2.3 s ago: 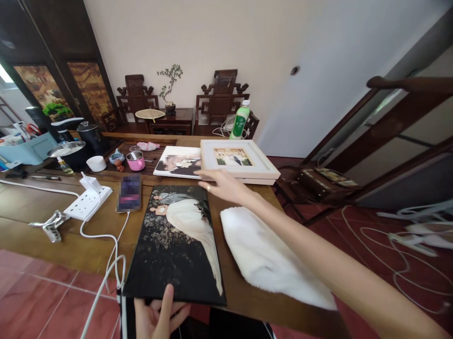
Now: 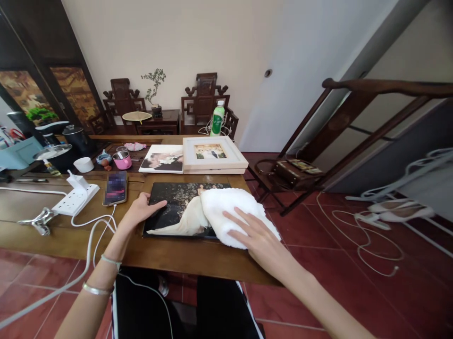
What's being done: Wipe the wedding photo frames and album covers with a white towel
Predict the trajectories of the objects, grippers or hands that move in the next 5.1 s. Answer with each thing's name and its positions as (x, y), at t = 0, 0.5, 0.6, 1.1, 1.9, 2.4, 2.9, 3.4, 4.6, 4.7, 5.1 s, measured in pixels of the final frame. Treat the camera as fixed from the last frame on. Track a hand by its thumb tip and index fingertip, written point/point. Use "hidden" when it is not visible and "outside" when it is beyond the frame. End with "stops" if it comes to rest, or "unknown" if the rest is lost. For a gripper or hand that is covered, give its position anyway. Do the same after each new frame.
white towel: (235, 214) (232, 211) (235, 205) (229, 191) (229, 199) (227, 189) (235, 228) (225, 183) (234, 220) (238, 238) (225, 187)
left hand: (167, 202)/(153, 198) (170, 203)/(156, 192) (169, 203)/(159, 189) (171, 207)/(169, 194) (170, 205)/(168, 192) stops
right hand: (257, 236)/(227, 234) (260, 238)/(230, 228) (265, 230)/(239, 216) (242, 210)/(215, 197) (244, 225)/(213, 215) (241, 213)/(215, 201) (259, 259)/(225, 254) (237, 202)/(213, 193) (255, 250)/(222, 241) (261, 268)/(228, 264) (238, 208)/(214, 198)

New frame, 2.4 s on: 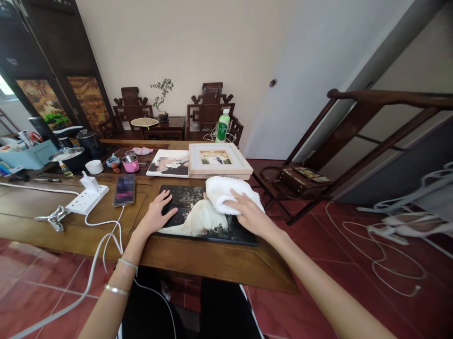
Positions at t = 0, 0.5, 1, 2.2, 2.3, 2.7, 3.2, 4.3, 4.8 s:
white towel: (232, 194) (240, 232) (230, 188) (239, 225) (242, 242) (231, 192) (244, 247) (238, 215) (228, 216)
left hand: (177, 208)/(175, 196) (177, 208)/(174, 196) (177, 209)/(174, 196) (175, 206)/(174, 195) (173, 204)/(174, 195) (167, 203)/(173, 194) stops
right hand: (246, 218)/(220, 205) (264, 264)/(230, 257) (242, 207)/(219, 197) (260, 254)/(227, 245) (266, 272)/(233, 267) (243, 212)/(220, 202) (271, 280)/(239, 278) (256, 242)/(227, 232) (239, 240)/(211, 232)

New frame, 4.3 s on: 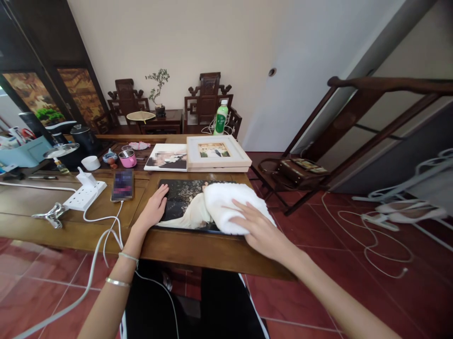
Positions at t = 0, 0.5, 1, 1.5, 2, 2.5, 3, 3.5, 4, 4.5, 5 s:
white towel: (236, 207) (227, 208) (215, 187) (214, 227) (203, 183) (200, 224) (196, 188) (222, 204) (190, 202) (219, 202) (177, 180)
left hand: (167, 198)/(171, 188) (166, 197)/(171, 188) (167, 197)/(171, 189) (166, 198)/(172, 189) (166, 198)/(171, 189) (166, 198)/(171, 189) (166, 198)/(171, 188) (166, 198)/(172, 189) (161, 190)/(166, 182) (169, 194)/(173, 188) (170, 199)/(175, 193)
right hand: (255, 233)/(225, 224) (238, 231)/(210, 224) (217, 204)/(197, 195) (224, 255)/(196, 248) (204, 197)/(187, 189) (211, 249)/(184, 244) (195, 204)/(178, 195) (233, 227)/(207, 217) (193, 222)/(170, 217) (230, 224)/(205, 214) (176, 188)/(159, 182)

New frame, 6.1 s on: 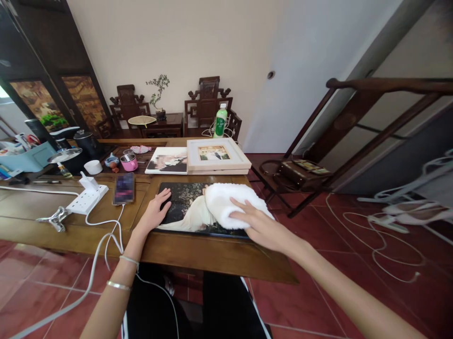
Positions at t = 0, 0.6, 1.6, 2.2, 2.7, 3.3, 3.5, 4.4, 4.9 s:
white towel: (236, 205) (239, 218) (234, 230) (233, 187) (233, 216) (233, 212) (231, 226) (213, 219) (209, 197)
right hand: (254, 227)/(226, 218) (259, 248)/(229, 242) (253, 262)/(222, 258) (242, 208)/(221, 198) (251, 243)/(221, 235) (239, 240)/(217, 232) (242, 260)/(215, 250) (225, 249)/(201, 242) (207, 218)/(190, 210)

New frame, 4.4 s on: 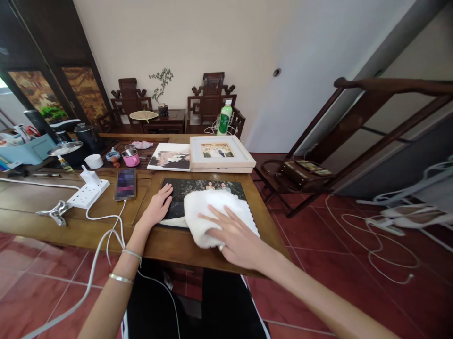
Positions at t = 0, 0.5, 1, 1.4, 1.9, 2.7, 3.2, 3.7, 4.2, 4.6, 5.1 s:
white towel: (217, 217) (213, 194) (208, 192) (202, 203) (224, 191) (219, 202) (181, 180) (238, 188) (236, 198) (234, 186) (245, 229)
right hand: (229, 247)/(204, 239) (210, 216)/(193, 207) (206, 211)/(189, 202) (200, 226)/(182, 218) (220, 208)/(206, 199) (224, 224)/(204, 215) (176, 186)/(163, 183) (242, 205)/(227, 199) (248, 219)/(229, 213) (239, 203)/(223, 197) (269, 263)/(243, 260)

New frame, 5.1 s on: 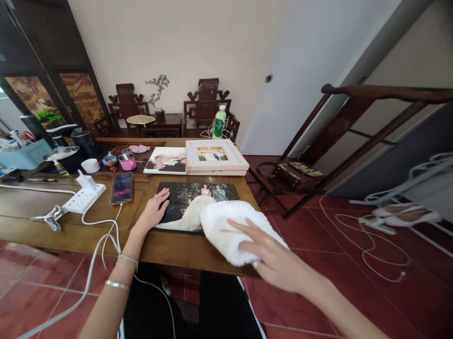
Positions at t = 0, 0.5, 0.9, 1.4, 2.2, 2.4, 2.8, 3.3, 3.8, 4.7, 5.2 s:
white towel: (239, 231) (229, 194) (231, 236) (215, 183) (207, 186) (206, 184) (207, 230) (199, 184) (202, 225) (206, 227) (197, 196)
left hand: (169, 201)/(173, 193) (170, 200)/(174, 193) (170, 199)/(173, 190) (170, 200)/(173, 192) (169, 200)/(173, 192) (169, 200)/(172, 191) (167, 199)/(171, 191) (167, 199)/(172, 191) (167, 199)/(171, 191) (166, 200)/(172, 191) (164, 194)/(169, 185)
right hand: (262, 263)/(237, 261) (233, 208)/(217, 201) (249, 273)/(225, 270) (213, 193)/(199, 189) (203, 200)/(191, 193) (201, 198)/(189, 191) (215, 266)/(195, 260) (194, 197)/(184, 190) (206, 255)/(187, 248) (218, 257)/(195, 252) (191, 214)/(177, 207)

